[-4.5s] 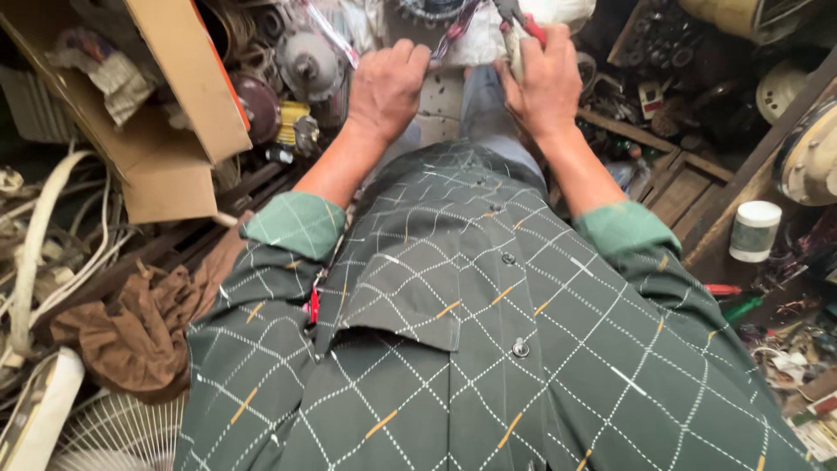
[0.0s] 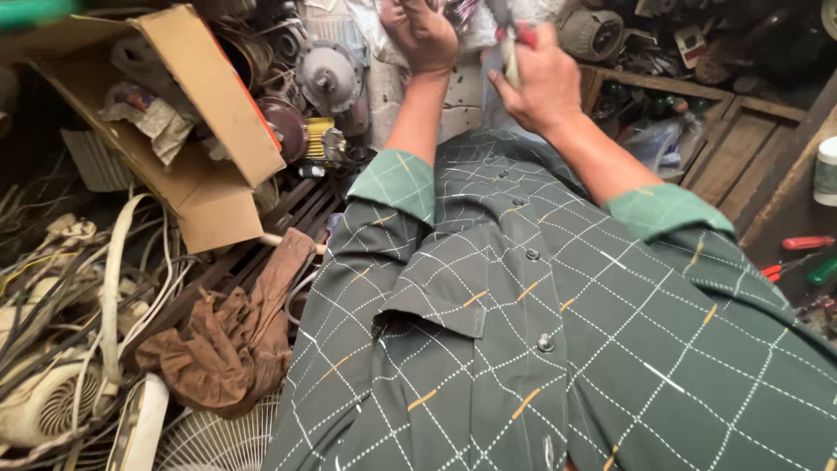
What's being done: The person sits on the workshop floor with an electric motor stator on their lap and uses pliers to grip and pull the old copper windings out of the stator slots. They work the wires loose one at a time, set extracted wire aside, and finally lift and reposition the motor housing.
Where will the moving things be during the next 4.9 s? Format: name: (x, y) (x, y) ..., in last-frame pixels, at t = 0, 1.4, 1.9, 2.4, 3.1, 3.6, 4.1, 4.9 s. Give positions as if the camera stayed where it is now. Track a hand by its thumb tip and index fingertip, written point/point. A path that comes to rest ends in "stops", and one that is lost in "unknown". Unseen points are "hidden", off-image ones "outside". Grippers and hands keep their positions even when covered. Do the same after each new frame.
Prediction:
pliers with red and white handles: (509, 31) outside stops
bundle of copper winding wire: (445, 16) outside (157, 53) (179, 55) (334, 80) (437, 14) (461, 21) (607, 113)
left hand: outside/(424, 1) (201, 6)/(233, 30) (197, 104)/(231, 87) (208, 102)/(237, 86) (237, 6)/(270, 20) (438, 48)/outside (432, 21)/outside (572, 121)/(598, 85)
right hand: (496, 77)/(509, 57) (450, 73)/(446, 72) (448, 125)/(445, 82) (465, 159)/(460, 116) (439, 84)/(418, 70) (450, 45)/outside (535, 42)/(512, 85) (827, 79)/(693, 79)

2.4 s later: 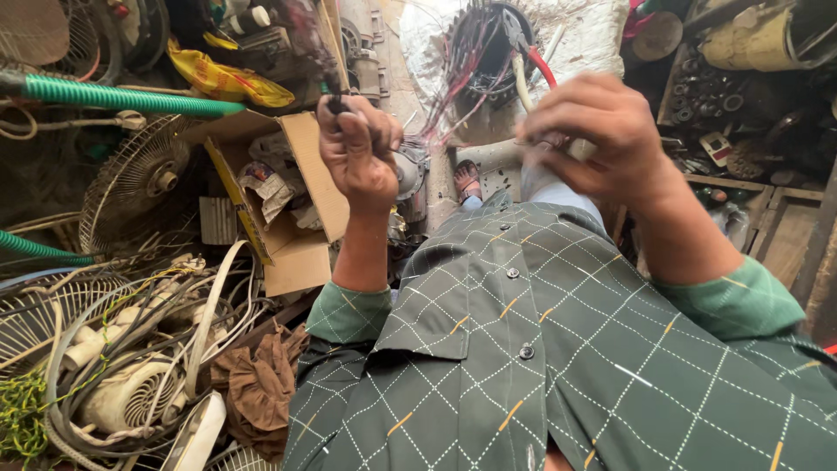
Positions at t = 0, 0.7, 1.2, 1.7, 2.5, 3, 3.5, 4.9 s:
bundle of copper winding wire: (335, 94) (416, 133) (492, 84) (509, 86) (622, 134) (672, 123) (578, 134) (684, 237)
left hand: (345, 121)/(361, 118) (364, 83)/(381, 94) (493, 103)/(489, 61) (488, 94)/(489, 71) (598, 153)/(614, 123) (594, 146)/(591, 163) (558, 133)/(554, 117) (680, 313)/(701, 197)
right hand: (513, 168)/(510, 129) (492, 139)/(477, 128) (501, 106)/(484, 31) (560, 82)/(547, 117) (769, 78)/(678, 97) outside/(790, 99) (574, 146)/(601, 133) (761, 180)/(687, 218)

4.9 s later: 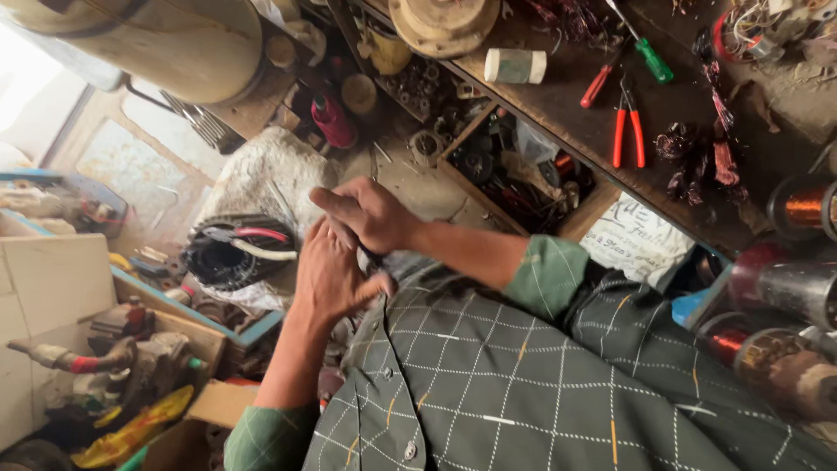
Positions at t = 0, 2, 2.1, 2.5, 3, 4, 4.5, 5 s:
pliers with red and white handles: (239, 237) (239, 237) (239, 237) (239, 237) (257, 224) (232, 232) (248, 237) (256, 237)
left hand: (407, 288)/(358, 206) (275, 329)/(253, 324) (249, 329)/(229, 323) (159, 277)/(174, 269) (179, 257)/(200, 259) (188, 258)/(210, 260) (226, 238)/(212, 259) (234, 240)/(221, 261)

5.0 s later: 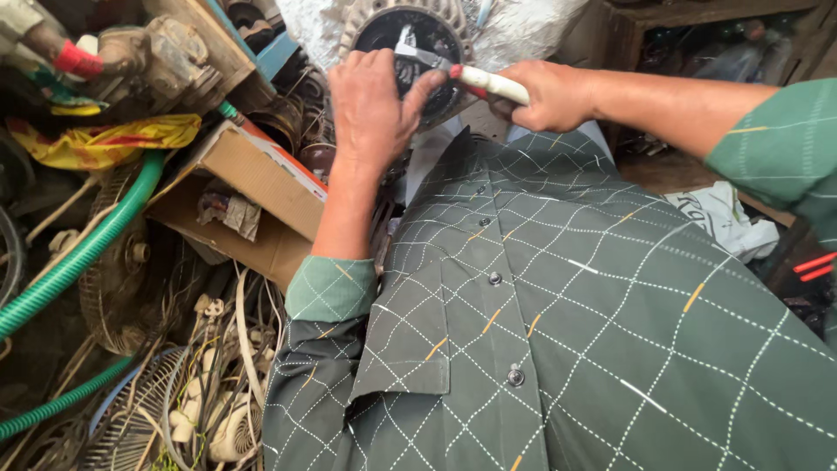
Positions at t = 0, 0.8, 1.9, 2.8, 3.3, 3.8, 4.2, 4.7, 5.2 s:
pliers with red and white handles: (458, 75) (458, 87) (556, 95) (492, 91) (493, 90) (530, 138) (505, 103) (502, 112) (492, 101)
finned motor stator housing: (407, 55) (400, 48) (408, 36) hidden hidden (447, 36) (439, 29) (441, 42) (435, 39)
left hand: (441, 72)/(395, 73) (379, 34)/(378, 48) (325, 92)/(388, 71) unknown
right hand: (515, 118)/(510, 115) (512, 142)/(470, 132) (556, 146)/(545, 105) (490, 128)/(497, 96) (489, 110)/(501, 85) (576, 204)/(526, 134) (576, 173)/(519, 135) (541, 170)/(519, 139) (501, 137)/(505, 97)

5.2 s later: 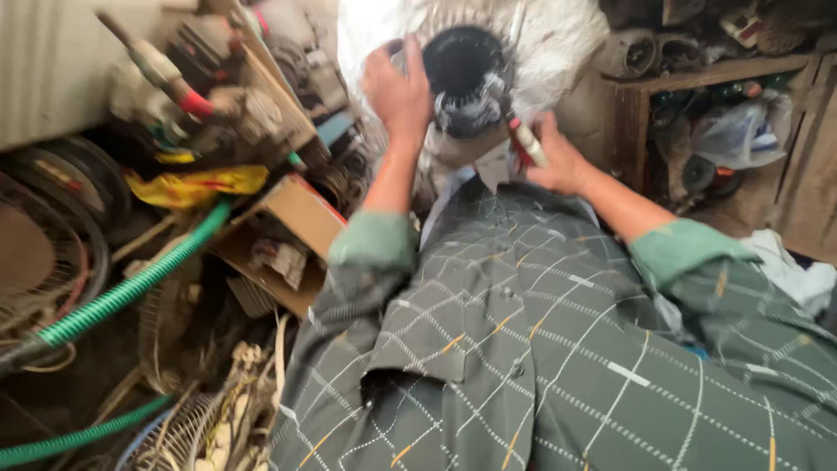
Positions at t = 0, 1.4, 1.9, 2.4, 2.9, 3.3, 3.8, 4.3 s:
pliers with red and white handles: (515, 127) (487, 137) (516, 82) (467, 64) (481, 65) (483, 56) (537, 77) (606, 35)
bundle of copper winding wire: hidden (455, 120) (435, 107) (428, 108) (433, 109) (421, 116) (403, 149) (511, 82)
left hand: (426, 42)/(405, 42) (484, 136)/(450, 132) (449, 74)/(432, 108) (425, 100)/(420, 130) (424, 117)/(410, 143) (398, 135)/(395, 158) (354, 131)/(380, 137) (523, 109)/(507, 115)
right hand: (526, 168)/(526, 132) (506, 181)/(492, 167) (481, 124)/(497, 128) (440, 113)/(467, 95) (447, 114)/(479, 97) (451, 106)/(479, 90) (509, 134)/(534, 116) (562, 108)/(593, 92)

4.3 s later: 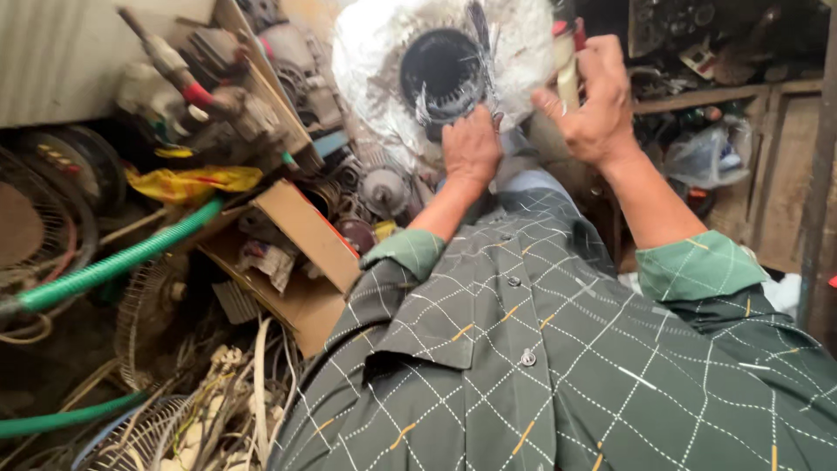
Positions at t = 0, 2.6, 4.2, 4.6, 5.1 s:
pliers with red and white handles: (566, 29) (523, 104) (610, 45) (563, 88) (531, 68)
bundle of copper winding wire: (489, 86) (477, 108) (430, 117) (434, 91) (453, 99)
left hand: (501, 111)/(487, 118) (478, 109)/(471, 112) (440, 120)/(443, 103) (409, 104)/(434, 125) (437, 117)/(456, 122)
right hand: (531, 95)/(559, 81) (539, 126)/(523, 97) (582, 59)/(603, 30) (522, 106)/(514, 74) (531, 120)/(527, 92)

